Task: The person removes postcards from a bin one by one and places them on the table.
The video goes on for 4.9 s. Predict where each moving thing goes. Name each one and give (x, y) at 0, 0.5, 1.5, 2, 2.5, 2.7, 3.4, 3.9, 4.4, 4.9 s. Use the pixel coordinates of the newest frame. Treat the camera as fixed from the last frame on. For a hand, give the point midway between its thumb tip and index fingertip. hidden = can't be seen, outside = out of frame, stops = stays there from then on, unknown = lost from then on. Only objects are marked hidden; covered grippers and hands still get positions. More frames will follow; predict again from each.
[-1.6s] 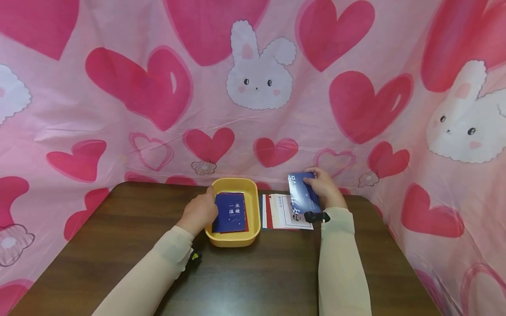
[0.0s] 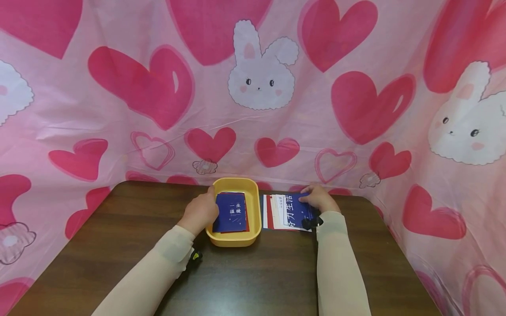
blue postcard with small white characters (一生温暖): (231, 212) (231, 212) (231, 212) (231, 212) (229, 213) (228, 213) (235, 209) (256, 191) (283, 190) (304, 200)
right hand: (302, 199) (302, 199) (274, 181) (238, 188) (229, 203) (229, 204) (238, 189) (262, 175) (288, 174) (308, 184)

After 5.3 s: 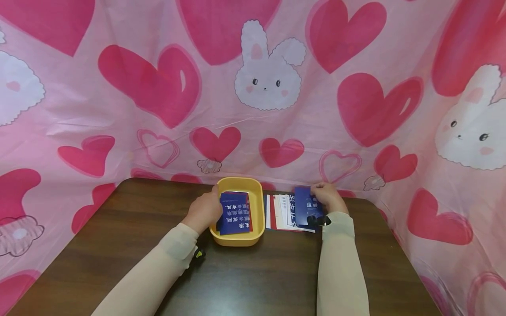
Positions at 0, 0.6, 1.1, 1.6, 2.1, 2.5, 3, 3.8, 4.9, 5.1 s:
blue postcard with small white characters (一生温暖): (309, 206) (306, 210) (304, 212) stops
blue postcard with several rows of white text: (234, 213) (234, 213) (234, 213) (234, 213) (234, 213) (234, 213) (234, 213) (234, 215) (270, 196) (277, 195)
right hand: (313, 194) (309, 200) (309, 201) (308, 200) (290, 184) (257, 184) (235, 197) (236, 204) (271, 180) (279, 179)

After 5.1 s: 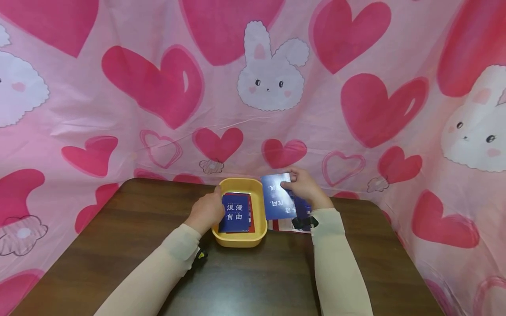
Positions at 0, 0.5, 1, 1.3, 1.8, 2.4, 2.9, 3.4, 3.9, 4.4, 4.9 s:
blue postcard with several rows of white text: (279, 197) (305, 200) (315, 208) (312, 212) (309, 214) (308, 213) stops
right hand: (281, 180) (307, 185) (318, 194) (316, 199) (315, 202) (315, 203) (311, 197) (292, 186) (261, 184) (238, 188) (230, 204)

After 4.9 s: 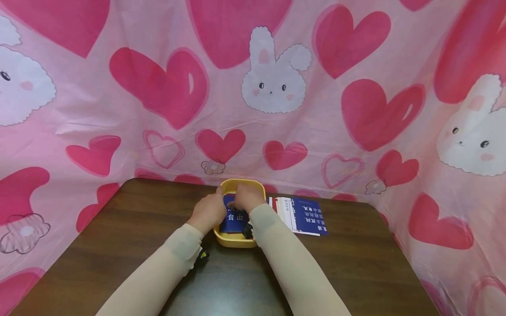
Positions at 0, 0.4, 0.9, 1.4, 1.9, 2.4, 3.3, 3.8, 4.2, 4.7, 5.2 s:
blue postcard with four white characters (浪漫自由): (235, 214) (235, 214) (243, 208) (264, 194) (290, 191) (312, 195) (316, 211) (315, 213) stops
right hand: (231, 204) (234, 202) (240, 190) (265, 175) (292, 174) (315, 178) (319, 200) (319, 204) (317, 205) (318, 204) (312, 195)

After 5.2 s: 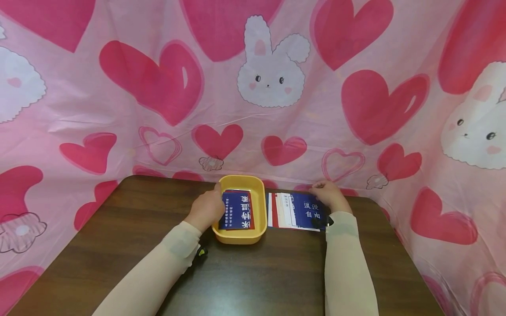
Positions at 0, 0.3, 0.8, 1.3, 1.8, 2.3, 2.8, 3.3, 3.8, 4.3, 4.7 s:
blue postcard with large characters and fine print (保持温柔): (236, 211) (236, 211) (236, 211) (236, 211) (235, 212) (235, 213) (241, 201) (271, 190) (300, 188) (321, 199) (324, 205)
right hand: (312, 191) (302, 185) (270, 180) (241, 193) (236, 202) (238, 207) (243, 185) (276, 174) (306, 172) (324, 182) (325, 191)

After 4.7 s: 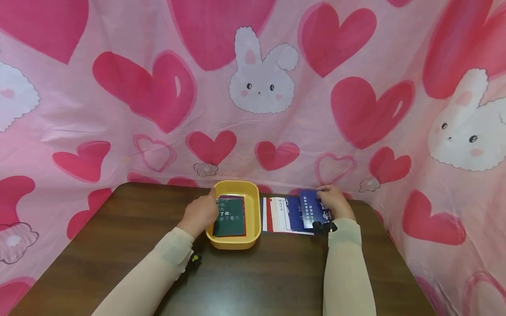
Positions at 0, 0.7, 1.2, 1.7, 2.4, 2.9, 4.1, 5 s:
blue postcard with large characters and fine print (保持温柔): (316, 208) (311, 216) (308, 218) (304, 217) stops
dark green postcard with white text: (229, 217) (229, 217) (229, 217) (229, 217) (229, 217) (229, 217) (231, 215) (270, 193)
right hand: (319, 195) (313, 202) (312, 203) (302, 193) (258, 189) (237, 197) (235, 203) (272, 176)

